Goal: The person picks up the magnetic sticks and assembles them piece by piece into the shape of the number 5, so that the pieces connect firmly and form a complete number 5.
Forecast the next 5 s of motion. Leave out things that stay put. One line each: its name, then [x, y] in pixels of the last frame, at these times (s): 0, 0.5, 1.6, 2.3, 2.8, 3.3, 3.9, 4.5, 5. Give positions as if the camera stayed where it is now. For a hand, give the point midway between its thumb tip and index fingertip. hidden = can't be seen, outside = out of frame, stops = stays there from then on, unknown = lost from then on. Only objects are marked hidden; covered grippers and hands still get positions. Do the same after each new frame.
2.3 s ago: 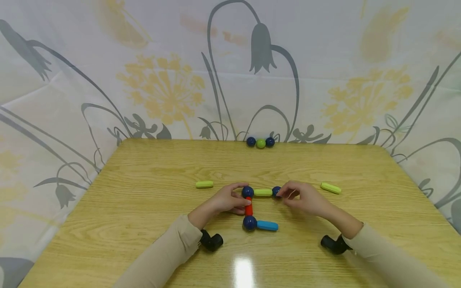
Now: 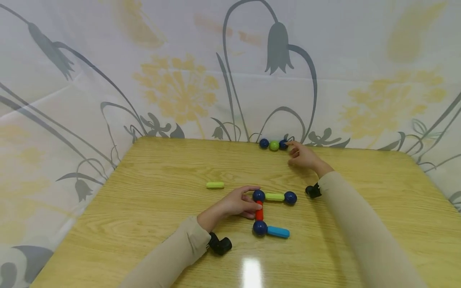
dark blue magnetic ball: [284, 145] [286, 153] [296, 177] [299, 193] [297, 220] [298, 236] [297, 234] [297, 233] [295, 230]
right hand: [287, 152] [288, 151] [294, 179] [297, 195] [294, 223] [294, 241] [291, 241] [296, 236] [313, 214]

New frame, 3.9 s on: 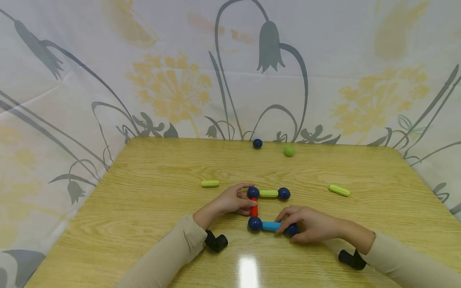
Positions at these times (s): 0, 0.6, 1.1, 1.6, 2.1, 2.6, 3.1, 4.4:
light blue magnetic stick: [272, 226] [272, 224] [272, 224] [272, 220] stops
dark blue magnetic ball: [291, 229] [291, 228] [289, 225] [289, 222] stops
lime green magnetic stick: [339, 190] [339, 190] [339, 190] [340, 189] [341, 189] [334, 192] [325, 202] [292, 237]
right hand: [285, 236] [289, 231] [306, 209] [325, 192] [336, 187] [332, 192] [322, 200] [289, 222]

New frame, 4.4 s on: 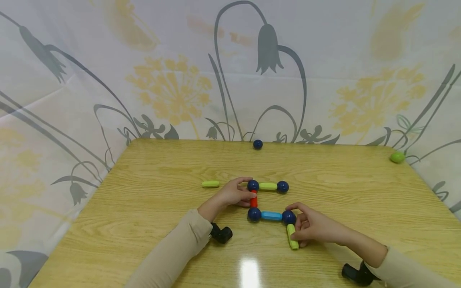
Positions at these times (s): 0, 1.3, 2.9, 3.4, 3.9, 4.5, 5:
lime green magnetic ball: [398, 158] [398, 158] [397, 165] [373, 182] [352, 196] [324, 216] [308, 233]
right hand: [289, 221] [335, 194] [393, 161] [366, 180] [346, 194] [321, 215] [306, 230]

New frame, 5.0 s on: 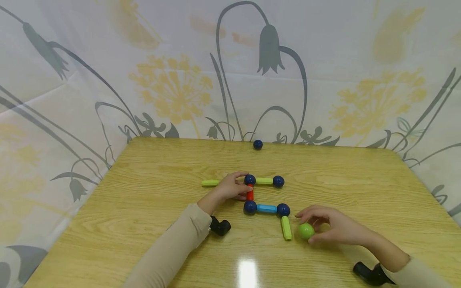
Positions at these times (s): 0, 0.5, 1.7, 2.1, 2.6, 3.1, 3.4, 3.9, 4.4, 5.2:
lime green magnetic ball: [306, 231] [295, 244] [288, 245] [288, 244] [287, 245] [287, 242] stops
lime green magnetic stick: [210, 183] [210, 183] [210, 183] [211, 183] [211, 184] [215, 190] [219, 192] [230, 202] [242, 214] [260, 229]
left hand: [253, 180] [253, 179] [218, 172] [215, 180] [213, 183] [217, 189] [221, 193] [232, 202] [243, 215] [260, 230]
right hand: [305, 230] [296, 245] [290, 245] [291, 237] [291, 237] [289, 233] stops

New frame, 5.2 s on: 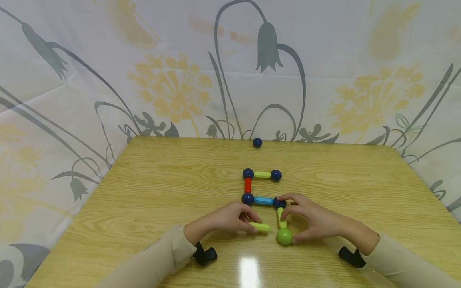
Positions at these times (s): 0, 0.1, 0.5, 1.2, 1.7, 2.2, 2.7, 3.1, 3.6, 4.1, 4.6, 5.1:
dark blue magnetic ball: [257, 142] [257, 142] [257, 142] [257, 142] [257, 142] [257, 142] [257, 142] [257, 142] [257, 142] [257, 142] [256, 155] [256, 163]
left hand: [260, 227] [261, 228] [264, 231] [256, 216] [247, 197] stops
right hand: [287, 230] [287, 231] [286, 230] [286, 230] [286, 230] [288, 205] [286, 180] [279, 166] [271, 154] [264, 147] [260, 153] [258, 161]

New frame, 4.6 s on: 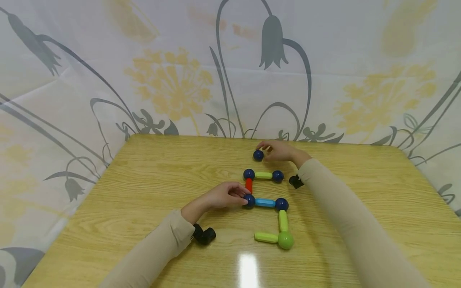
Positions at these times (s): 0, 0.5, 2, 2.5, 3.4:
dark blue magnetic ball: [259, 155] [258, 163] [263, 205] [258, 226] hidden
right hand: [262, 153] [260, 161] [261, 205] [259, 232] unknown

